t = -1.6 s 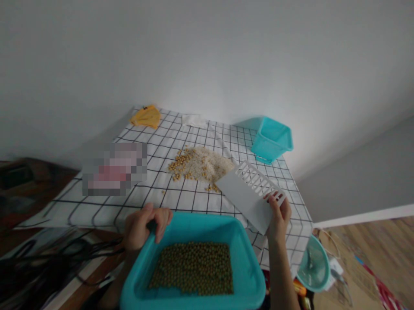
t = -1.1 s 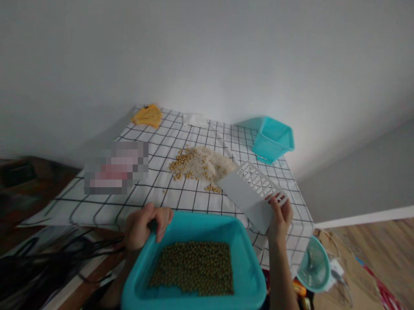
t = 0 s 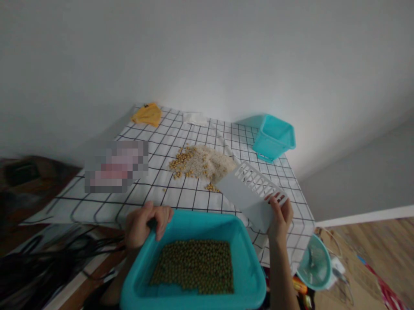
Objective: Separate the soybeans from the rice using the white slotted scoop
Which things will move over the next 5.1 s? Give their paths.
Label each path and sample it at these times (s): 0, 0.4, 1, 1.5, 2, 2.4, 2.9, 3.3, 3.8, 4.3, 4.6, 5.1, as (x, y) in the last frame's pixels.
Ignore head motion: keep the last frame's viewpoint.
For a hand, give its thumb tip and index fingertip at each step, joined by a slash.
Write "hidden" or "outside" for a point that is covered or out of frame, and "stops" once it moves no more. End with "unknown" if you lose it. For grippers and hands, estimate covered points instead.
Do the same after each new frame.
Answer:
white slotted scoop: (250, 194) (250, 193) (249, 194) (251, 192) (248, 194) (247, 195) (246, 194) (243, 193) (241, 194) (238, 191) (234, 190) (223, 193)
right hand: (273, 198)/(272, 200) (272, 198)/(271, 200) (271, 197)/(270, 200) (272, 196)/(271, 198) (270, 197)/(269, 200) (270, 197)/(269, 201) (268, 196)/(267, 199) (263, 192)/(262, 195) (263, 194)/(262, 197) (259, 191)/(257, 194) (254, 186)/(253, 190) (242, 184)/(241, 186)

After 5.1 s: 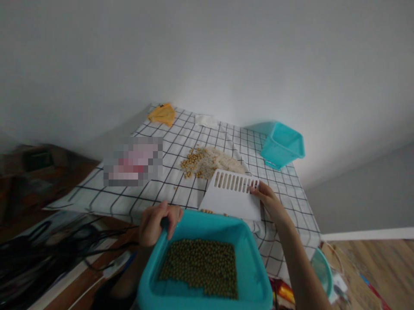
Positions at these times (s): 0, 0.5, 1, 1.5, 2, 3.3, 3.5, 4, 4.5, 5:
white slotted scoop: (231, 195) (238, 194) (244, 191) (250, 189) (255, 188) (238, 185) (234, 180) (233, 175) (229, 176) (227, 174)
teal plastic bin holding soybeans: (204, 262) (204, 262) (204, 262) (203, 261) (204, 261) (205, 262) (198, 262) (171, 261) stops
left hand: (165, 200)/(169, 237) (164, 201)/(169, 238) (164, 201)/(169, 238) (163, 202)/(170, 238) (162, 202)/(168, 239) (166, 201)/(170, 238) (156, 200)/(160, 237) (128, 198)/(134, 235) stops
right hand: (250, 188)/(249, 191) (255, 187)/(251, 186) (264, 187)/(261, 185) (270, 186)/(269, 188) (274, 186)/(273, 189) (257, 182)/(255, 181) (254, 178)/(252, 178) (252, 175)/(252, 177) (247, 177)/(247, 178) (244, 176)/(245, 179)

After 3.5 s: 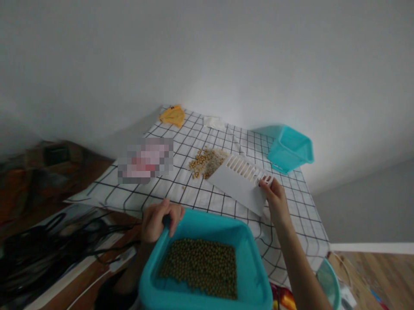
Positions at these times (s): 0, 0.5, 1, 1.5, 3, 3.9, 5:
white slotted scoop: (241, 183) (240, 177) (235, 178) (234, 176) (224, 174) (225, 177) (208, 177)
teal plastic bin holding soybeans: (204, 262) (179, 259) (178, 260) (180, 259) (177, 260) (171, 260) (165, 260)
left hand: (166, 199)/(169, 234) (140, 195)/(144, 230) (141, 195)/(144, 232) (142, 196)/(144, 233) (138, 196)/(142, 232) (132, 196)/(135, 233) (126, 191)/(129, 229)
right hand: (261, 181)/(259, 181) (259, 178)/(259, 180) (254, 180)/(254, 180) (251, 179)/(252, 181) (243, 176)/(244, 178) (244, 180)/(244, 181) (226, 174)/(223, 172)

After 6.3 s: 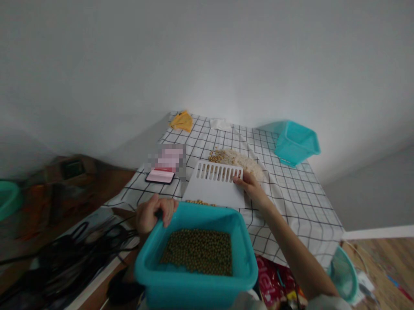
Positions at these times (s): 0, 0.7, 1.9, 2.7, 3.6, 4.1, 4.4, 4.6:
white slotted scoop: (217, 184) (218, 186) (215, 182) (253, 166) (265, 161) (262, 166) stops
teal plastic bin holding soybeans: (197, 250) (197, 250) (197, 251) (199, 251) (223, 242) stops
left hand: (160, 192)/(164, 225) (158, 193)/(162, 225) (155, 192)/(163, 226) (161, 192)/(164, 225) (186, 183)/(190, 215) (186, 191)/(191, 222) stops
right hand: (233, 178)/(231, 177) (233, 180)/(232, 181) (231, 177)/(229, 175) (269, 166)/(266, 164) (281, 165)/(280, 166) (279, 169)/(278, 171) (278, 170)/(278, 173) (277, 171)/(277, 174)

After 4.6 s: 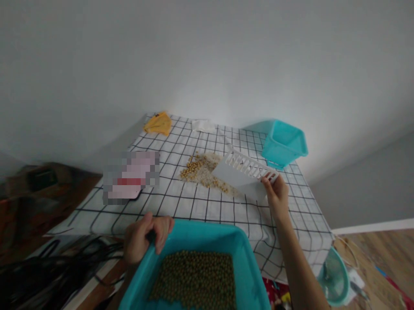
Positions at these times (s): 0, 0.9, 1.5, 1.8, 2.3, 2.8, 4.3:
white slotted scoop: (245, 175) (243, 180) (250, 197) (244, 203) (256, 183) (257, 185) (244, 181)
teal plastic bin holding soybeans: (195, 272) (195, 271) (219, 274) (219, 275) (218, 273) (209, 273) (207, 275)
left hand: (151, 212)/(156, 250) (147, 211)/(155, 251) (176, 211)/(182, 253) (174, 211)/(181, 251) (172, 212)/(179, 251) (165, 211)/(171, 248) (163, 213)/(170, 253)
right hand: (263, 178)/(263, 181) (263, 182)/(263, 185) (268, 191)/(267, 193) (262, 196)/(261, 196) (275, 184)/(274, 184) (275, 185)/(275, 187) (262, 181)/(261, 182)

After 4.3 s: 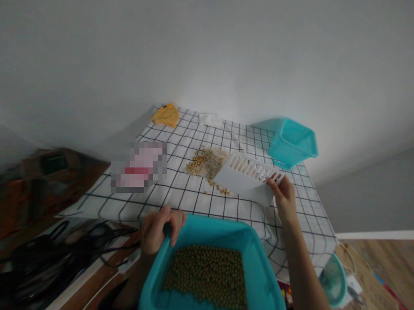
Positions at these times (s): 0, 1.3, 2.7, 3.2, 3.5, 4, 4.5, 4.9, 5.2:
white slotted scoop: (249, 178) (231, 184) (236, 189) (283, 211) (277, 212) (263, 185) (245, 181) (247, 178) (245, 175)
teal plastic bin holding soybeans: (210, 268) (200, 268) (199, 269) (197, 268) (181, 267) (183, 266) (197, 264) stops
left hand: (169, 204)/(174, 244) (159, 202)/(163, 241) (159, 204)/(163, 242) (155, 204)/(160, 239) (141, 201)/(144, 237) (147, 198)/(148, 235) (159, 194)/(162, 232) (159, 198)/(160, 235) (161, 199)/(160, 237)
right hand: (268, 180)/(267, 181) (250, 179)/(248, 179) (257, 185)/(255, 185) (302, 206)/(298, 204) (296, 207)/(294, 207) (283, 185)/(281, 185) (265, 179)/(264, 181) (267, 178)/(267, 182) (264, 173)/(263, 174)

